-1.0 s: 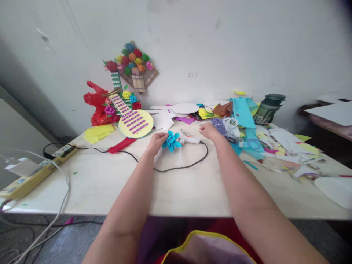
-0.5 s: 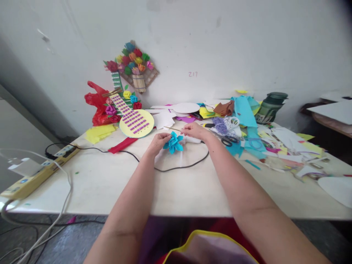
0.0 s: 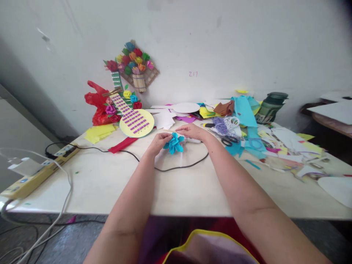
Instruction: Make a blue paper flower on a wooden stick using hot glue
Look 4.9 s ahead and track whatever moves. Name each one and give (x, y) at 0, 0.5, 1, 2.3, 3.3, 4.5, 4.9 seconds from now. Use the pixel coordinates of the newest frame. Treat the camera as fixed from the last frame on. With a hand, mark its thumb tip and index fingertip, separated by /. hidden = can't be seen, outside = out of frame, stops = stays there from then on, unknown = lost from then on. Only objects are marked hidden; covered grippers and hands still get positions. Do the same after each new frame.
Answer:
thin wooden stick: (175, 131) (175, 132) (175, 132) (173, 132) (169, 131) (171, 133) (188, 133)
left hand: (176, 136)/(173, 141) (176, 137)/(175, 140) (175, 137)/(175, 138) (170, 134)/(172, 136) (170, 134)/(169, 138) (171, 136)/(170, 138) (171, 131)/(168, 137)

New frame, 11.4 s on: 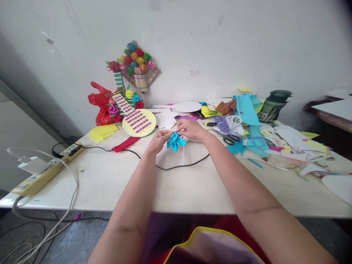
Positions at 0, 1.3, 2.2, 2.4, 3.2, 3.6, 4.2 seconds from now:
left hand: (174, 134)/(173, 137) (171, 131)/(171, 133) (167, 127)/(171, 130) (168, 127)/(170, 131) (171, 130)/(170, 135) (172, 132)/(173, 135) (170, 131)/(169, 133)

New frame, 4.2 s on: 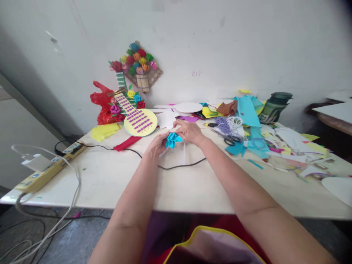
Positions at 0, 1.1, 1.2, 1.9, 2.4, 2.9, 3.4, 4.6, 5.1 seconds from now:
blue paper flower: (173, 139) (175, 137) (174, 137) (170, 133) (168, 132) (170, 134) (172, 134) stops
thin wooden stick: hidden (179, 129) (179, 129) hidden hidden (185, 125) (181, 127) stops
white hot glue gun: (186, 143) (186, 143) (186, 143) (187, 137) (190, 132) (192, 118) (189, 119) stops
left hand: (171, 131)/(170, 133) (173, 129)/(173, 132) (171, 128)/(171, 133) (165, 125)/(167, 130) (164, 126)/(165, 129) (166, 125)/(167, 132) (168, 125)/(168, 133) stops
right hand: (176, 132)/(176, 137) (179, 131)/(176, 130) (180, 128)/(178, 128) (192, 144)/(189, 136) (195, 136)/(194, 135) (191, 129)/(197, 128) (184, 129)/(189, 129) (185, 130)/(185, 129) (184, 132)/(185, 127)

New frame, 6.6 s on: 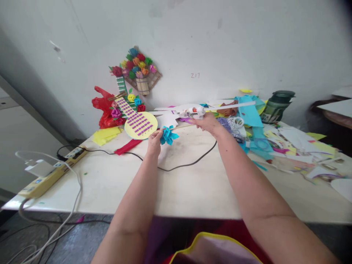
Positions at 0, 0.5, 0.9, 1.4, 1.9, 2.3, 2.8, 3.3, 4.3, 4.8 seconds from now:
blue paper flower: (168, 136) (163, 134) (168, 135) (171, 138) (173, 141) (172, 141) (172, 141) (169, 141) (176, 143) (179, 144)
thin wooden stick: (187, 126) (179, 121) (183, 128) (182, 130) (187, 137) (188, 136) (187, 136) (190, 135) stops
white hot glue gun: (194, 111) (197, 129) (186, 137) (184, 144) stops
left hand: (163, 130)/(164, 135) (157, 129)/(157, 133) (163, 130)/(163, 133) (169, 132)/(170, 133) (172, 135)/(172, 137) (170, 136)/(171, 136) (170, 135)/(170, 137) (166, 135)/(167, 135) (174, 137)/(175, 137) (174, 136)/(171, 129)
right hand: (188, 121)/(192, 122) (198, 132)/(200, 130) (189, 140)/(188, 135) (182, 131)/(181, 130) (179, 137)/(176, 135) (177, 136)/(174, 136) (179, 137)/(174, 136) (185, 139)/(184, 136) (179, 137)/(184, 137) (182, 137)/(186, 136)

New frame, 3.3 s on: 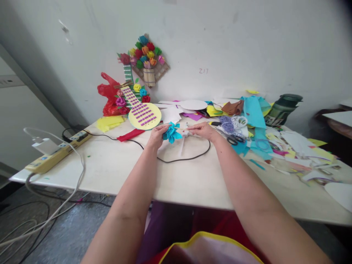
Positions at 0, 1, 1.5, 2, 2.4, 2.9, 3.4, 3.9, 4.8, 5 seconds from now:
blue paper flower: (172, 132) (178, 135) (181, 136) (178, 132) (180, 131) (180, 141) (180, 140) (180, 136) (180, 140) (180, 141)
thin wooden stick: (193, 128) (192, 129) (192, 126) (191, 124) (191, 121) (183, 123) (187, 125) (188, 123) (184, 123) (182, 124)
left hand: (170, 126)/(170, 126) (177, 129)/(178, 129) (177, 128)/(175, 122) (176, 127)/(171, 132) (176, 127)/(173, 130) (179, 130)/(177, 133) (179, 135)/(175, 135) (177, 131)/(174, 126) (179, 134)/(178, 132) (178, 135)/(178, 133)
right hand: (188, 132)/(186, 130) (182, 130)/(186, 130) (185, 130)/(189, 130) (185, 121)/(186, 128) (185, 126)/(190, 128) (181, 133)/(186, 134) (181, 130)/(185, 132) (185, 130)/(187, 131) (182, 131)/(183, 131) (182, 131)/(182, 131)

